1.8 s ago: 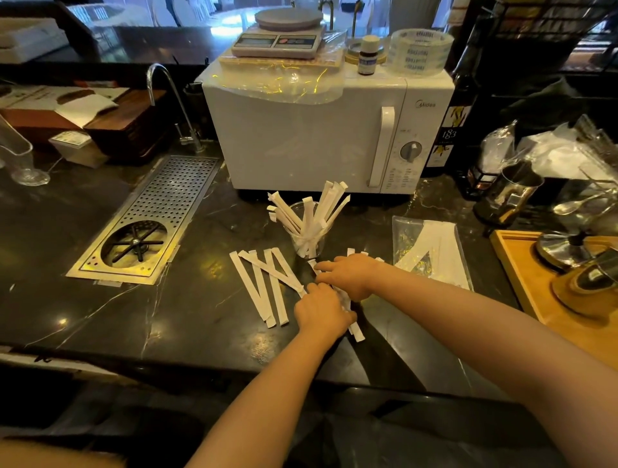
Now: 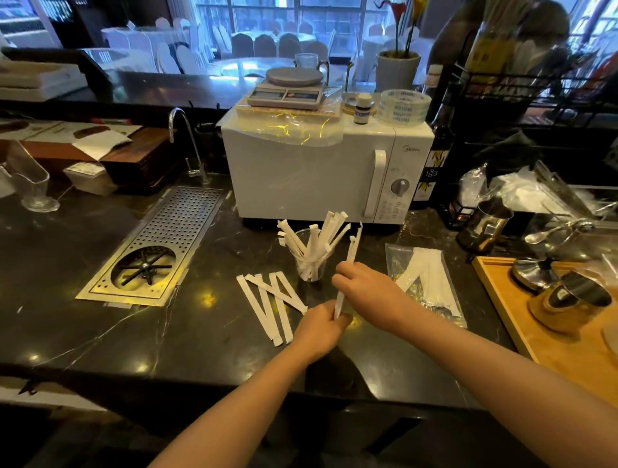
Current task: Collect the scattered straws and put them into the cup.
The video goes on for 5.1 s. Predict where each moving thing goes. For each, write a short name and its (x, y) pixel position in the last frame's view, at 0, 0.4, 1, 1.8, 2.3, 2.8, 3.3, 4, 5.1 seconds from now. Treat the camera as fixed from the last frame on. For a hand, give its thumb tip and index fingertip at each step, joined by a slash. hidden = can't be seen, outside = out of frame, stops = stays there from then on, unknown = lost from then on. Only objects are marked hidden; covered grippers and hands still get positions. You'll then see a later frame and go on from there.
bunch of paper-wrapped straws: (347, 275) (297, 275) (233, 275) (210, 292) (210, 291) (222, 283) (235, 277) (272, 275) (301, 278)
bunch of paper-wrapped straws: (272, 305) (272, 305) (272, 305) (267, 304) (272, 301) (273, 300) (279, 288) (283, 291) (302, 280)
left hand: (350, 310)/(349, 317) (305, 303)/(310, 298) (248, 274)/(258, 286) (225, 293)/(228, 313) (226, 293)/(222, 313) (237, 287)/(237, 303) (253, 283)/(253, 294) (292, 274)/(295, 271) (308, 283)/(314, 274)
right hand: (355, 301)/(342, 286) (297, 305)/(283, 285) (229, 279)/(219, 248) (256, 316)/(294, 287) (272, 312)/(287, 290) (283, 308)/(284, 302) (282, 295)/(283, 300) (272, 291)/(272, 275) (278, 282)/(291, 266)

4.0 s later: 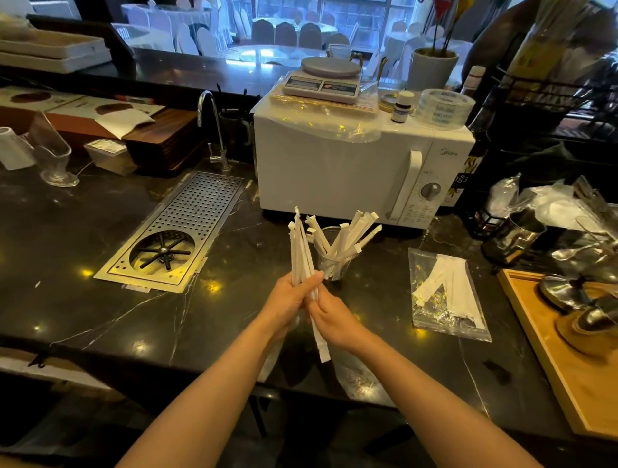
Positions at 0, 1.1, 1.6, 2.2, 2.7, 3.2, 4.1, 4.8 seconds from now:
bunch of paper-wrapped straws: (300, 272) (329, 277) (342, 278) (339, 287) (338, 265) (365, 169) (340, 223) (336, 242)
bunch of paper-wrapped straws: (312, 290) (332, 280) (344, 279) (341, 288) (341, 265) (370, 168) (342, 222) (337, 241)
left hand: (321, 273)/(323, 270) (338, 284)/(342, 274) (348, 291)/(355, 273) (338, 304)/(349, 295) (347, 278)/(351, 268) (378, 183)/(378, 175) (349, 208)/(350, 191) (340, 208)/(345, 200)
right hand: (299, 289)/(298, 271) (308, 280)/(320, 264) (325, 276)/(324, 269) (317, 290)/(324, 275) (330, 246)/(323, 246) (363, 146)/(352, 148) (342, 186)/(341, 185) (335, 220)/(333, 210)

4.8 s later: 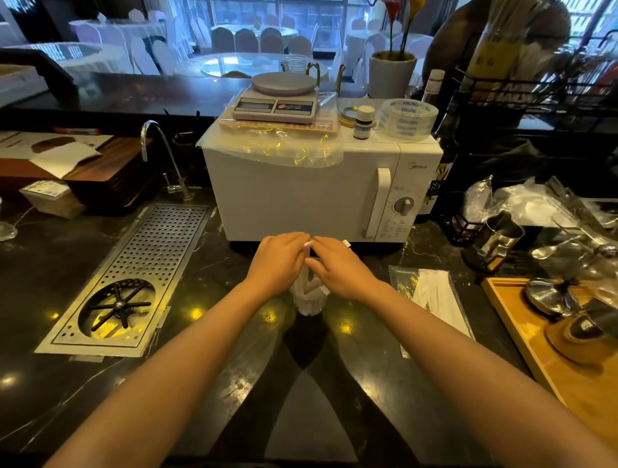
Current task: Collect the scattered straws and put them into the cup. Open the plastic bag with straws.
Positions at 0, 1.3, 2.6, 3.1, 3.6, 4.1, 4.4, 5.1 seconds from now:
bunch of paper-wrapped straws: (310, 275) (339, 274) stops
bunch of paper-wrapped straws: (311, 275) (341, 274) stops
clear plastic zip bag: (432, 304) (432, 304) (432, 304) (434, 307) (439, 305) (465, 288) (453, 291) (377, 356)
bundle of white wrapped straws: (437, 297) (437, 297) (437, 297) (434, 300) (435, 299) (417, 311) (403, 320) (363, 346)
left hand: (308, 243)/(313, 232) (317, 257)/(329, 228) (443, 352)/(437, 312) (435, 348)/(429, 341) (431, 338)/(431, 334) (448, 289)/(439, 296) (441, 286)/(440, 296) (378, 291)/(391, 320)
right hand: (304, 258)/(301, 244) (346, 248)/(356, 216) (462, 338)/(485, 318) (461, 349)/(472, 333) (468, 338)/(472, 321) (453, 287)/(459, 288) (444, 287)/(437, 299) (378, 299)/(384, 325)

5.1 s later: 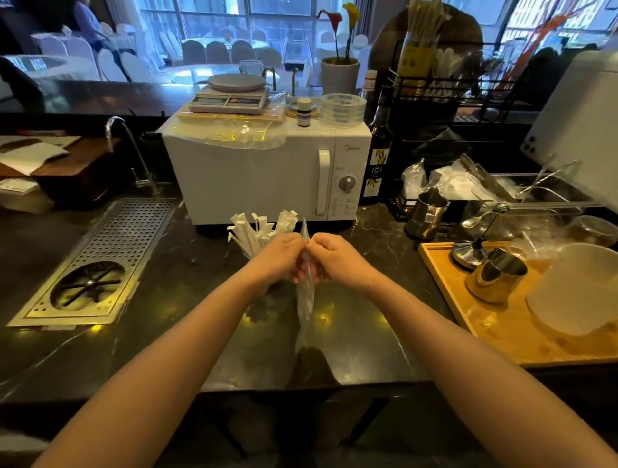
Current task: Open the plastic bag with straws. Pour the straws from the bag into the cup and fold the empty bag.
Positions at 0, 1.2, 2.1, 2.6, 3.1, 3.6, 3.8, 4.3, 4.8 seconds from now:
clear plastic zip bag: (305, 285) (220, 299) (225, 304) (202, 308) (212, 341) (172, 320) (177, 288) (220, 228) (264, 177)
bundle of white wrapped straws: (305, 292) (231, 304) (236, 309) (206, 319) (222, 349) (194, 320) (189, 281) (216, 221) (260, 169)
left hand: (306, 235)/(314, 254) (218, 254)/(213, 272) (203, 262)/(189, 271) (209, 257)/(193, 270) (218, 297)/(189, 311) (169, 283)/(144, 299) (126, 267)/(125, 304) (192, 213)/(224, 215) (257, 184)/(257, 172)
right hand: (305, 241)/(307, 257) (233, 258)/(222, 270) (271, 277)/(280, 285) (230, 228)/(239, 267) (228, 309)/(235, 319) (197, 266)/(195, 264) (193, 241)/(191, 236) (231, 189)/(236, 174) (265, 168)/(259, 161)

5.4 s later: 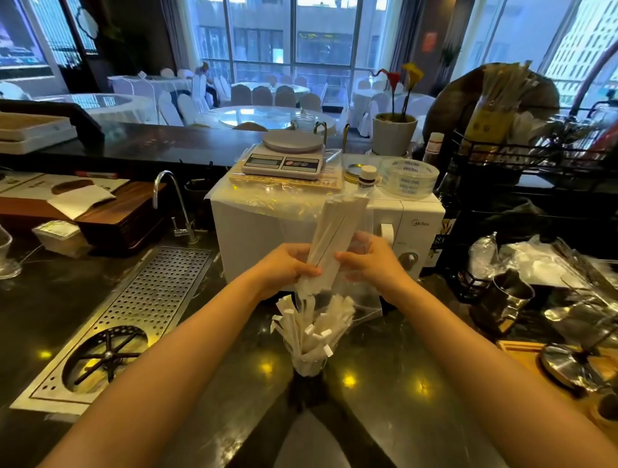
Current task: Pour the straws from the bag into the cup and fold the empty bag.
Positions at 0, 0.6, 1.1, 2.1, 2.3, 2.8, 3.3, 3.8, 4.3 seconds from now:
clear plastic zip bag: (335, 259) (323, 269) (325, 258) (351, 199) (374, 194) (447, 236) (452, 336) (440, 373) (429, 370)
bundle of white wrapped straws: (330, 245) (321, 278) (330, 304) stops
left hand: (321, 273)/(330, 252) (314, 290)/(323, 270) (313, 252)/(328, 246) (335, 171)/(353, 174) (360, 156)/(377, 161) (432, 208)/(447, 209) (435, 337)/(426, 325) (409, 379)/(410, 352) (402, 386)/(402, 356)
right hand: (335, 252)/(330, 236) (328, 266)/(321, 256) (335, 242)/(325, 234) (368, 167)/(362, 169) (395, 156)/(391, 158) (477, 231)/(475, 242) (482, 338)/(481, 347) (470, 365)/(469, 366) (468, 413)/(467, 386)

